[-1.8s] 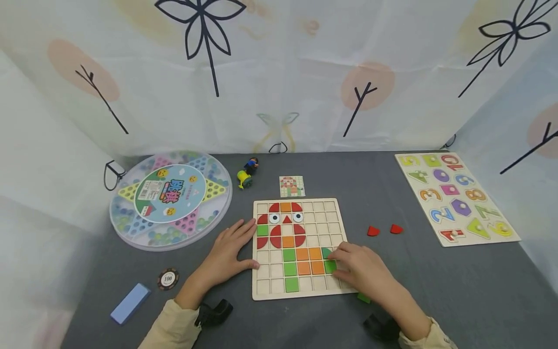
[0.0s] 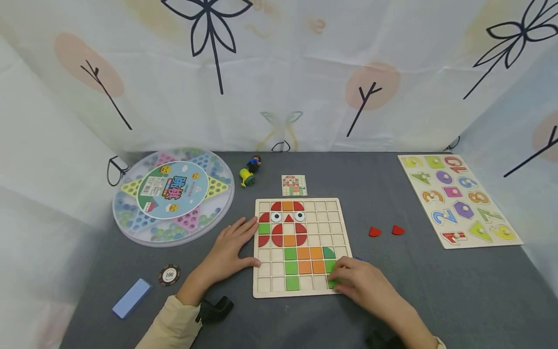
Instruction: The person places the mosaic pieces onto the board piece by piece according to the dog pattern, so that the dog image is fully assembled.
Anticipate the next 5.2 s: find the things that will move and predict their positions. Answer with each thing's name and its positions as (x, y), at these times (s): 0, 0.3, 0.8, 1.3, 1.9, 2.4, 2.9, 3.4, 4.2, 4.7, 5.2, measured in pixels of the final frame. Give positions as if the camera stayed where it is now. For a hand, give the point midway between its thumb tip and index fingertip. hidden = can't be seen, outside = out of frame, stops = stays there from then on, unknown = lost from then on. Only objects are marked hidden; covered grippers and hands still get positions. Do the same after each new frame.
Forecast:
red quarter-circle tile: (375, 232) (375, 232) (369, 230) (362, 228) (355, 224) (313, 215) stops
green square tile: hidden (376, 277) (376, 277) (376, 277) (376, 277) (376, 277) (376, 277) (376, 277) (316, 229) stops
right hand: (329, 284) (367, 238) (364, 233) (357, 230) (347, 225) (306, 217) (316, 218) (369, 282) (312, 235) (317, 229) (385, 230)

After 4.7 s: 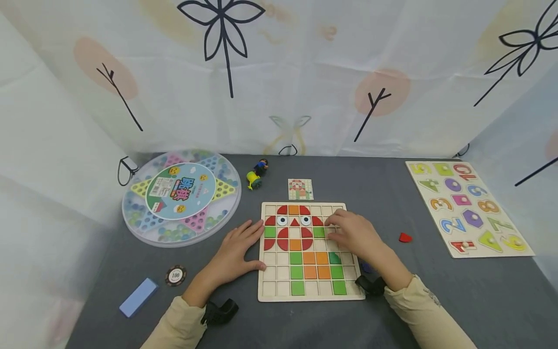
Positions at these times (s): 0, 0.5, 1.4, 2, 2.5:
red quarter-circle tile: (405, 238) (404, 236) (398, 241) (321, 244) (321, 243)
right hand: (323, 233) (392, 236) (392, 244) (315, 248) (321, 244)

